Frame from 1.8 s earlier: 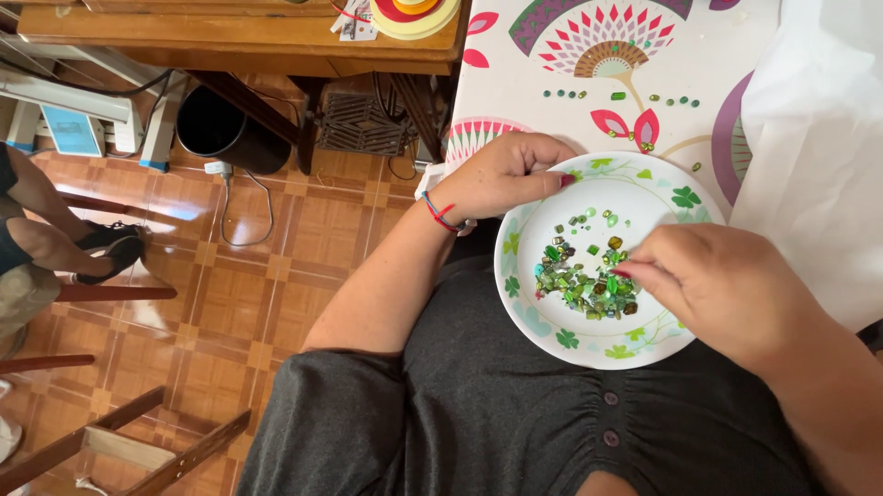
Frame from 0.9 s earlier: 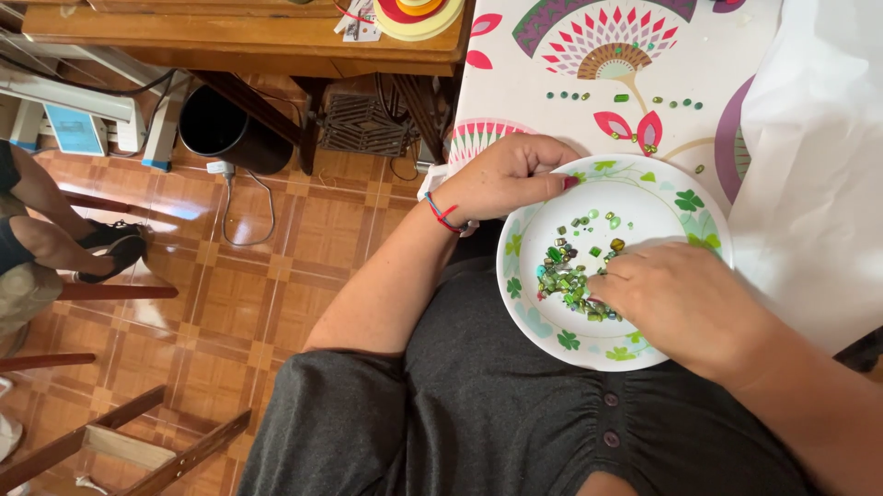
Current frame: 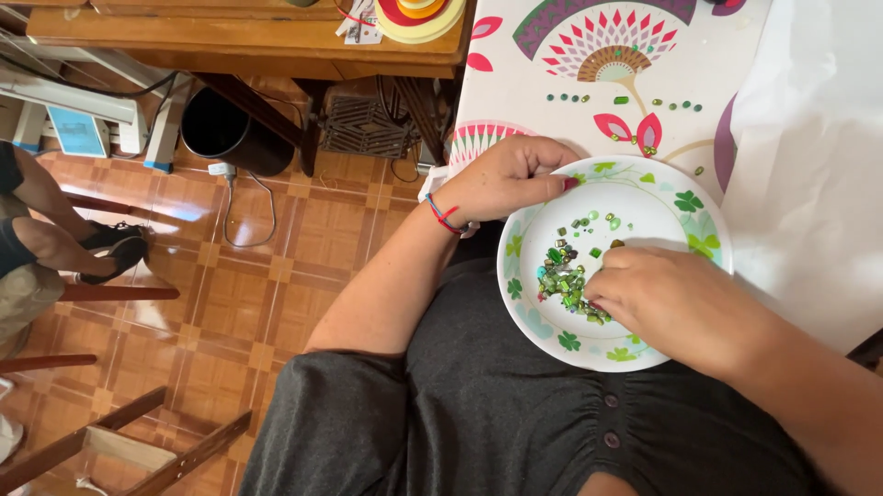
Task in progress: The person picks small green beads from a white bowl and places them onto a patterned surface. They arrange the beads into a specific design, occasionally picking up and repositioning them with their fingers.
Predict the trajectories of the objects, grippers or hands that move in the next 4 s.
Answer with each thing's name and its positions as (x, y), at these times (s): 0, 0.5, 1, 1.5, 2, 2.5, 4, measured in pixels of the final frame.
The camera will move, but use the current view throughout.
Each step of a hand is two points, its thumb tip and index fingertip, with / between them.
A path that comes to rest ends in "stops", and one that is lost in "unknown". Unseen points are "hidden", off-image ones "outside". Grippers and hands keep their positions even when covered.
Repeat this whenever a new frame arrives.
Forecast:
left hand: (572, 183)/(596, 189) (572, 185)/(597, 189) (573, 184)/(596, 190) (575, 184)/(596, 190) (571, 183)/(596, 190) (577, 182)/(601, 171) (569, 183)/(594, 181)
right hand: (598, 302)/(621, 316) (591, 302)/(605, 309) (580, 311)/(595, 308) (623, 288)/(616, 287) (697, 200)/(631, 191) (755, 181)/(652, 178) (684, 214)/(656, 179)

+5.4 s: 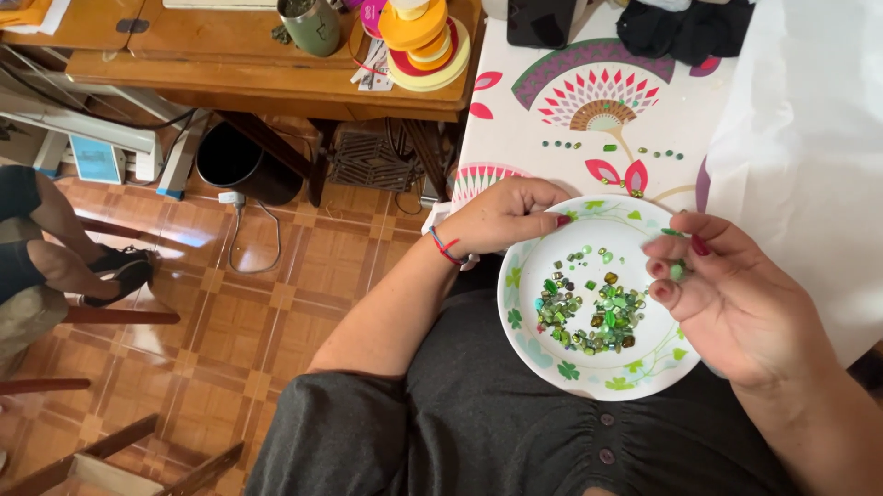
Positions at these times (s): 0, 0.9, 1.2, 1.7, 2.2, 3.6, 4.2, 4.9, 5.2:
handful of mixed green beads: (677, 269) hidden hidden hidden hidden hidden hidden (636, 268) hidden
right hand: (699, 255)/(681, 226) (621, 285)/(595, 276) (586, 261)/(574, 253) (587, 278)/(567, 270) (604, 260)/(598, 252) (568, 332)/(560, 314) (569, 333)/(566, 322) (638, 259)/(617, 259) (598, 268)/(575, 258)

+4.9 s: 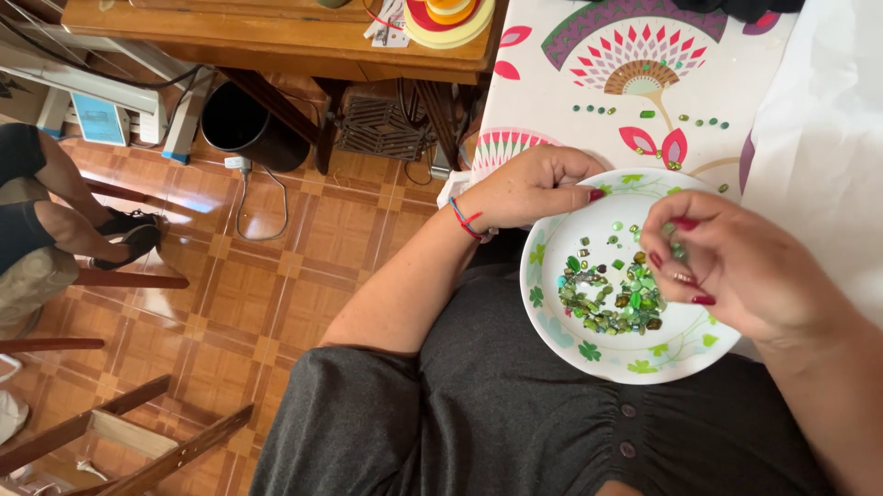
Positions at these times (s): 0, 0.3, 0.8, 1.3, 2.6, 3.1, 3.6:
white clover-patterned bowl of beads: (637, 276) (635, 278) (632, 277) (634, 278) (631, 282) (595, 167) (471, 192)
handful of mixed green beads: (676, 248) hidden hidden hidden (694, 265) hidden hidden
left hand: (597, 195)/(621, 195) (599, 198)/(622, 199) (593, 196)/(619, 202) (594, 196)/(619, 200) (601, 193)/(624, 191) (534, 100)/(544, 111) (404, 148)/(423, 153)
right hand: (678, 239)/(656, 238) (629, 247)/(605, 235) (599, 258)/(590, 245) (602, 251)/(604, 249) (726, 235)/(688, 216) (791, 409)/(782, 427) (705, 288)/(668, 239)

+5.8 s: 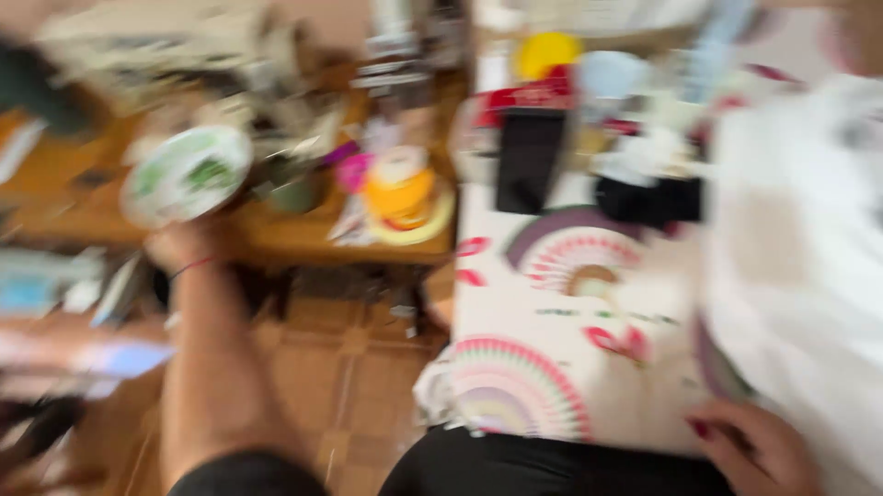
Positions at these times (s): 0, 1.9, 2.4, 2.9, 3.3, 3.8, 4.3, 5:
handful of mixed green beads: hidden hidden hidden (737, 436) (728, 436) (703, 434) (715, 431) hidden
right hand: (707, 433)/(692, 414) (699, 484)/(684, 477) (699, 470)/(695, 467) (786, 398)/(721, 379) (786, 393)/(695, 366) (746, 393)/(672, 366) (760, 389)/(687, 366) (750, 421)/(731, 455)

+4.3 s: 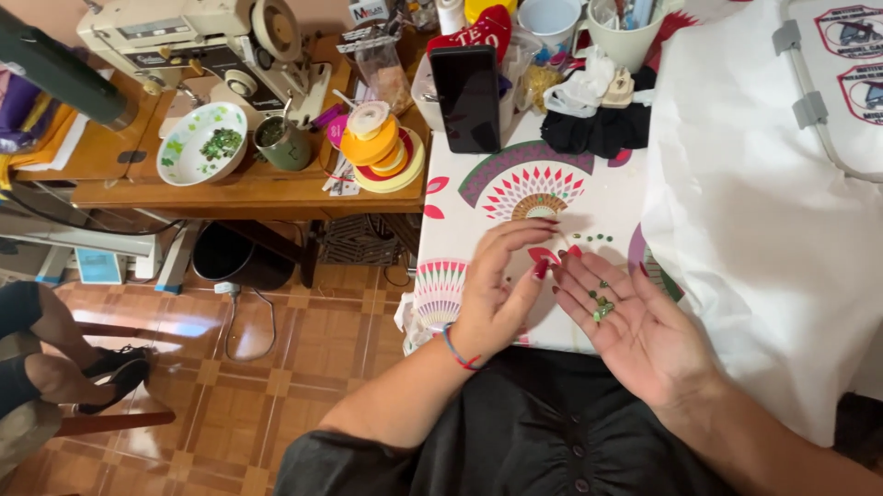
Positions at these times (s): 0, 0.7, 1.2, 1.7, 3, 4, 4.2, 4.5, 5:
left hand: (538, 265)/(549, 236) (475, 255)/(474, 229) (500, 250)/(498, 224) (511, 254)/(510, 227) (495, 240)/(488, 230) (504, 240)/(497, 237) (502, 240)/(491, 239) (498, 240)/(489, 227) (503, 243)/(498, 222)
right hand: (635, 266)/(583, 257) (644, 303)/(633, 336) (601, 339)/(602, 353) (594, 349)/(594, 355) (593, 360)/(595, 369) stops

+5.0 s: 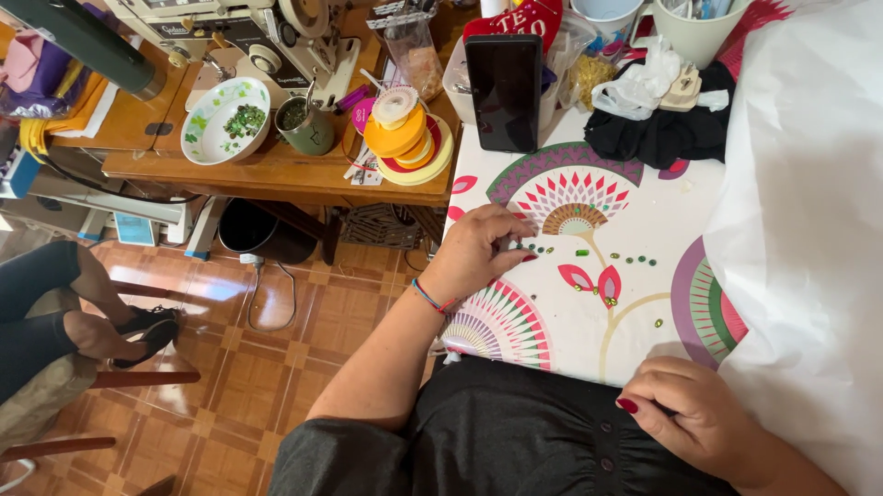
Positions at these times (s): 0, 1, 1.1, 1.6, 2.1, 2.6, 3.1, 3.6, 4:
small bunch of dark green beads: (524, 247) (487, 215) (488, 214) hidden hidden hidden hidden hidden hidden
left hand: (534, 258)/(531, 234) (478, 213)/(482, 213) (476, 213)/(484, 213) (523, 236)/(520, 240) (545, 260)/(539, 243) (515, 237)/(509, 246) (476, 220)/(476, 249) (530, 270)/(523, 274) (527, 273)/(529, 269)

